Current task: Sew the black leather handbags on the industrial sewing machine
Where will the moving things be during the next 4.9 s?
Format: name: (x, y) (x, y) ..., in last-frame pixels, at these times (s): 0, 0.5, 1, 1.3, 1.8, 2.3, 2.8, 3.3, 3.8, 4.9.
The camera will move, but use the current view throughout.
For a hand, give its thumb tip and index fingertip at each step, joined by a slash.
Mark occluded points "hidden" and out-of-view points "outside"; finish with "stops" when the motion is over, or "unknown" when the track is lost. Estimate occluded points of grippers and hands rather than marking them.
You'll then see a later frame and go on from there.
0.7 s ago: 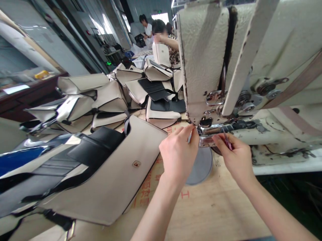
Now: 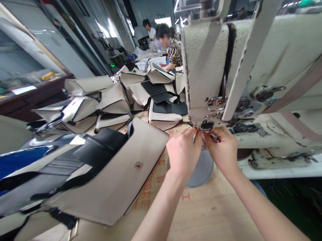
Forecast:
pink thread snips: (214, 137) (220, 143) (215, 135) (213, 134) (208, 140) (215, 153) (222, 143) stops
left hand: (199, 133)/(199, 139) (197, 139)/(197, 133) (199, 134)/(200, 134) (198, 133)/(198, 137) (191, 134)/(193, 140) (199, 157)/(207, 144) (191, 141)/(196, 141) (189, 142)/(194, 141) stops
right hand: (205, 132)/(205, 132) (210, 139)/(208, 138) (207, 133)/(207, 130) (213, 132)/(210, 131) (210, 137)/(207, 136) (209, 152)/(204, 153) (212, 139)/(214, 135) (209, 139)/(214, 140) stops

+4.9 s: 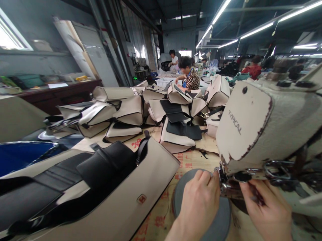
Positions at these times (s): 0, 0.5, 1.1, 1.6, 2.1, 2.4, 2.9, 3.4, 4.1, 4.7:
pink thread snips: (257, 195) (257, 196) (244, 201) (258, 197) (259, 198) (250, 200) (249, 204) (271, 229) (245, 189) (239, 189)
left hand: (216, 183)/(218, 182) (216, 183)/(219, 182) (219, 185)/(226, 185) (214, 177)/(218, 185) (214, 178)/(219, 183) (215, 179)/(220, 181) (218, 185)/(223, 177) unknown
right hand: (242, 188)/(246, 185) (242, 187)/(246, 185) (232, 190)/(231, 187) (241, 186)/(247, 184) (241, 187)/(249, 187) (234, 189)/(240, 185) (234, 197)/(232, 194) (245, 226)/(240, 223) (231, 182)/(234, 195) (229, 185)/(227, 185)

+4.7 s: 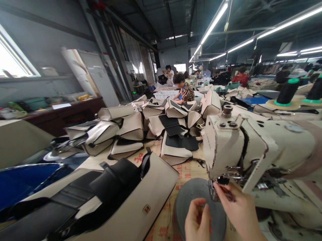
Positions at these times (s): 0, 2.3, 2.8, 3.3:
pink thread snips: (227, 193) (219, 195) (222, 239) hidden
right hand: (219, 189)/(219, 190) (220, 202)/(219, 197) (219, 235)/(213, 228) (232, 218)/(220, 202)

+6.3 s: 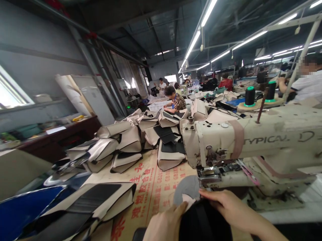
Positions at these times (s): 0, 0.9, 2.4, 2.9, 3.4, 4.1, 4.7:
beige and black leather handbag: (199, 222) (204, 206) (188, 207) (181, 190) (181, 193) (169, 197) (166, 200)
left hand: (180, 219)/(188, 207) (199, 196)/(206, 189) (190, 182)/(184, 192) unknown
right hand: (211, 204)/(198, 195) (210, 194)/(207, 197) (204, 185)/(204, 196) (201, 181)/(195, 184) (201, 177)/(195, 181) (202, 179)/(197, 182) (201, 181)/(199, 185)

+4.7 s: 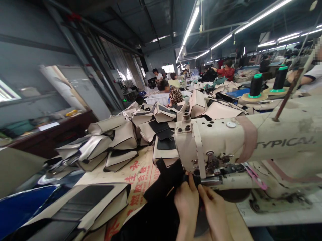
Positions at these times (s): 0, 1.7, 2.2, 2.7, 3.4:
right hand: (200, 188)/(197, 190) (217, 187)/(218, 195) unknown

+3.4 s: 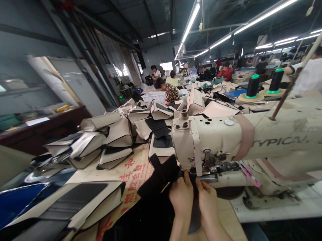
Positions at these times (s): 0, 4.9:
beige and black leather handbag: (150, 211) (132, 187)
left hand: (183, 177)/(184, 184) (164, 172)/(161, 163)
right hand: (198, 178)/(193, 187) (183, 188)/(191, 170)

